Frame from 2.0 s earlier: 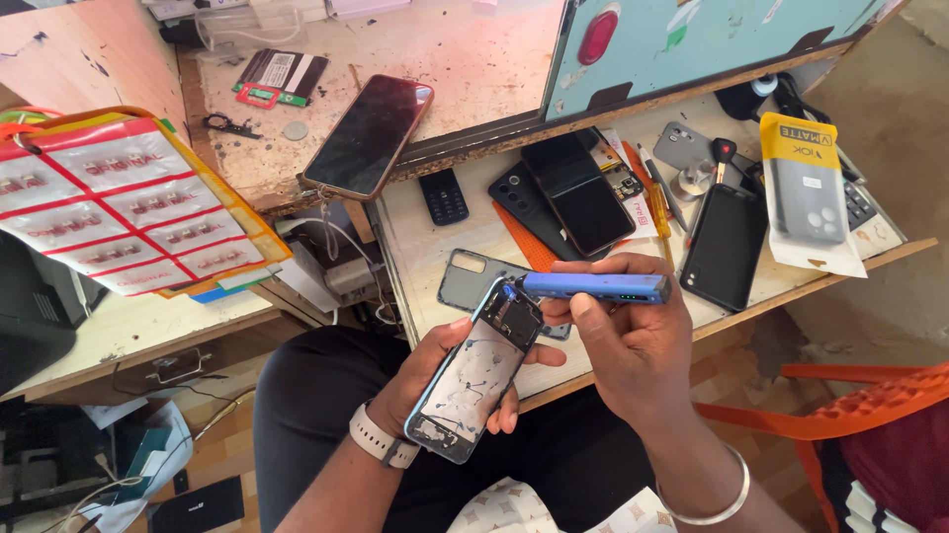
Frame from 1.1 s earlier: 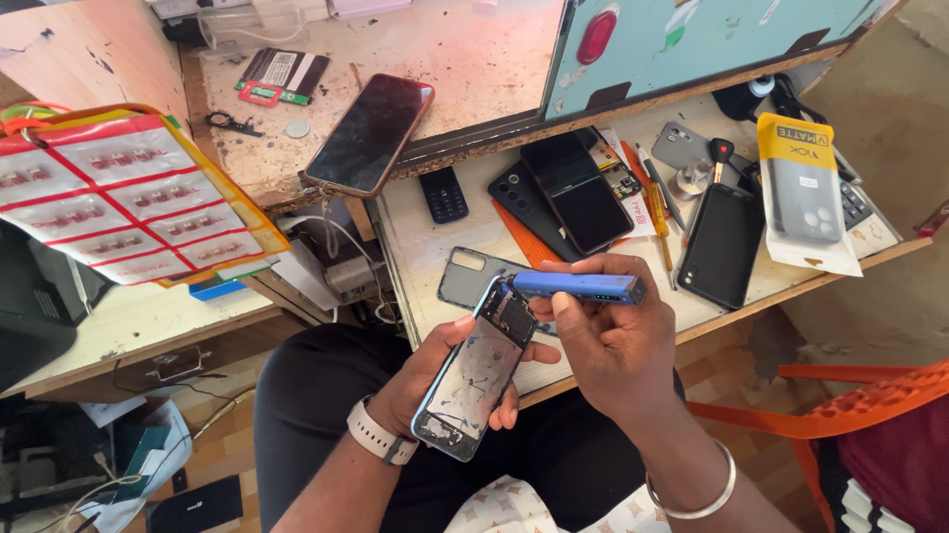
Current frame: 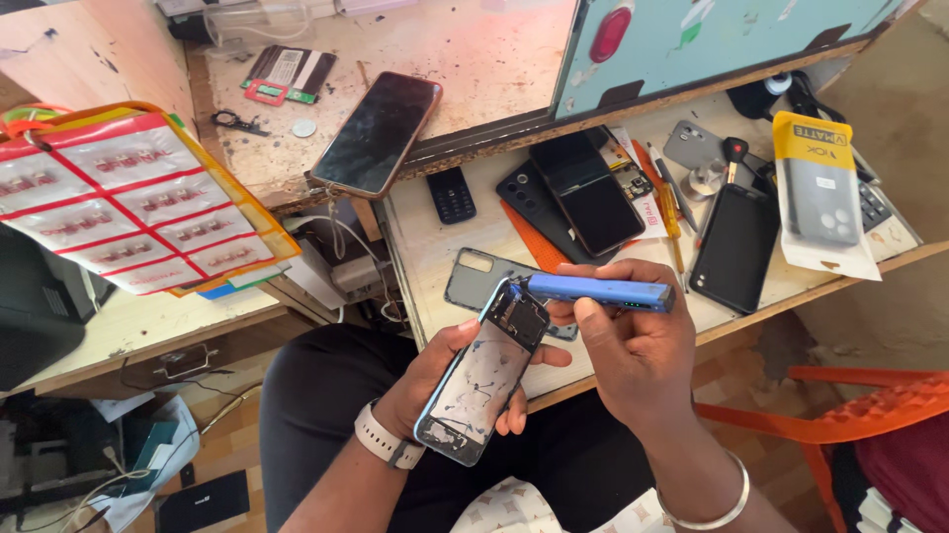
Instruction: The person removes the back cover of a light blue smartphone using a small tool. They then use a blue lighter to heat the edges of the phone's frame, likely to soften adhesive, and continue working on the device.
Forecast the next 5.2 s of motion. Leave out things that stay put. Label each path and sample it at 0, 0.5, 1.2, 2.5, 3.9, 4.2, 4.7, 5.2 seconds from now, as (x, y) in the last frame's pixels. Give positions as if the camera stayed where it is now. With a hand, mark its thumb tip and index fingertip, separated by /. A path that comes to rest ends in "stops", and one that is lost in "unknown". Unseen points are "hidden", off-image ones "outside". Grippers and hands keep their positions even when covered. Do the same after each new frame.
blue pen-shaped electric tool: (598, 292) (596, 293) (595, 292) (595, 293) (594, 289) (670, 269) (553, 275) (505, 289)
left hand: (466, 315)/(548, 333) (469, 315)/(549, 329) (471, 316)/(548, 328) (473, 317)/(550, 330) (473, 317)/(547, 332) (467, 313)/(545, 327) (481, 321)/(556, 362) (485, 324)/(538, 369)
right hand: (586, 302)/(604, 273) (586, 305)/(605, 273) (585, 302)/(600, 275) (581, 301)/(596, 275) (583, 299)/(596, 276) (656, 282)/(666, 255) (515, 300)/(528, 264) (514, 306)/(516, 265)

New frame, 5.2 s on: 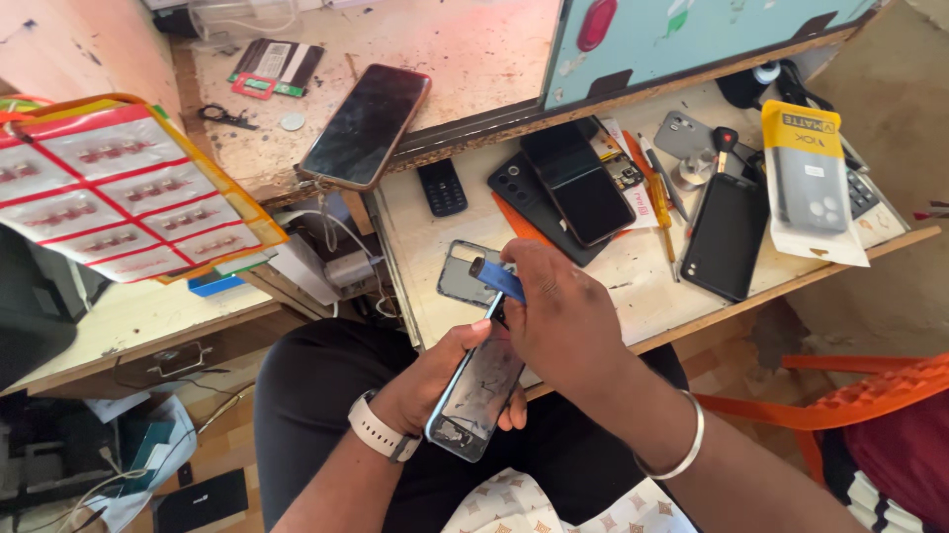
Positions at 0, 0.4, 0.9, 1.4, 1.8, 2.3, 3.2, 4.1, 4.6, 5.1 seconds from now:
light blue smartphone with exposed internals: (479, 378) (481, 370) (482, 372) (480, 368) (476, 364) (483, 370) (483, 361) (452, 342) stops
blue pen-shaped electric tool: (500, 278) (547, 259) (504, 290) (529, 270) (585, 243) (539, 270) (556, 238) (643, 261) (608, 291) (606, 291)
left hand: (481, 314)/(534, 359) (470, 316)/(540, 332) (481, 311)/(536, 358) (477, 309)/(550, 340) (463, 308)/(544, 323) (482, 320)/(540, 359) (476, 305)/(550, 337) (415, 288)/(518, 285) (424, 283)/(523, 289) (426, 284)/(524, 293)
right hand: (509, 295)/(511, 254) (533, 275)/(536, 230) (517, 304)/(510, 244) (531, 282)/(525, 243) (575, 250)/(580, 243) (519, 291)/(532, 246) (539, 264)/(545, 231) (619, 251)/(611, 263) (603, 307)/(609, 271) (603, 307)/(610, 272)

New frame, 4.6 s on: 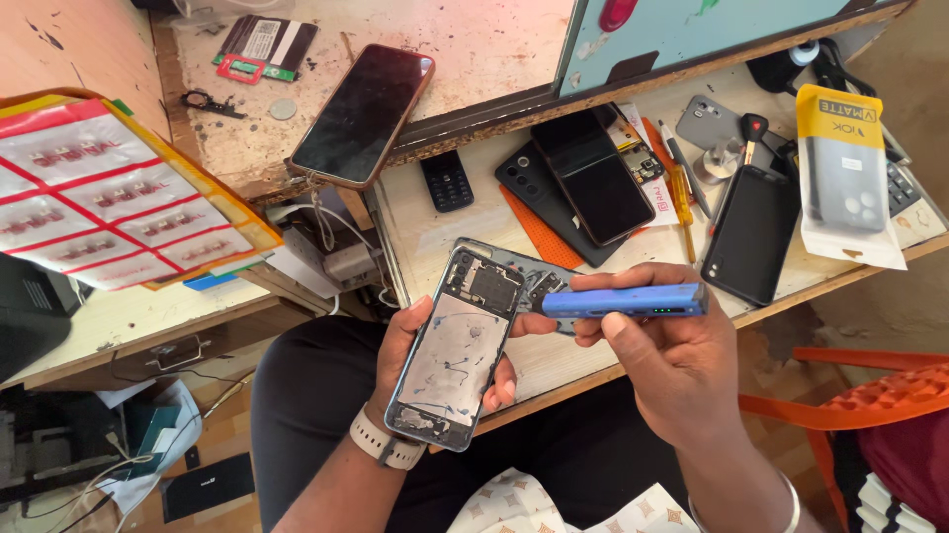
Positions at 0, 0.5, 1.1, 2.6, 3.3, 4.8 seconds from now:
light blue smartphone with exposed internals: (454, 349) (455, 349) (439, 277) (438, 279) (434, 277) (431, 276)
blue pen-shaped electric tool: (621, 302) (619, 302) (641, 327) (571, 333) (566, 335) (551, 331)
left hand: (420, 290)/(527, 295) (422, 291)/(528, 300) (422, 276)/(481, 258) (425, 284)/(485, 274) (418, 280)/(464, 238) (412, 280)/(462, 243)
right hand: (615, 320)/(623, 280) (616, 321)/(624, 281) (636, 343)/(657, 304) (559, 349)/(577, 317) (555, 351)/(577, 320) (539, 348)/(560, 315)

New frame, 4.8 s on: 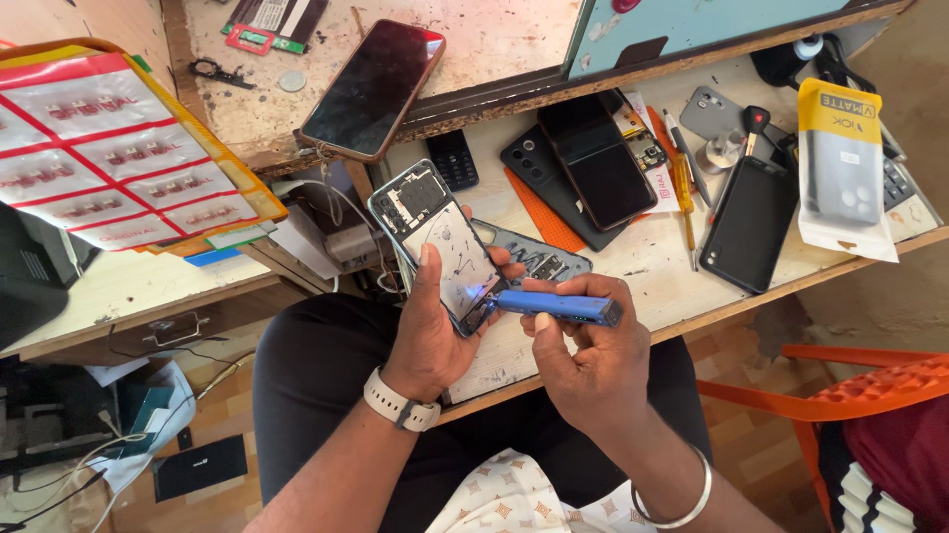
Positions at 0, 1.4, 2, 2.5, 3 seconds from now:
blue pen-shaped electric tool: (555, 305) (567, 310) (518, 301) (503, 285) (498, 276)
right hand: (543, 322)/(565, 289) (551, 325)/(575, 294) (493, 311)/(513, 274) (489, 294)/(500, 256) (485, 296)/(503, 253)

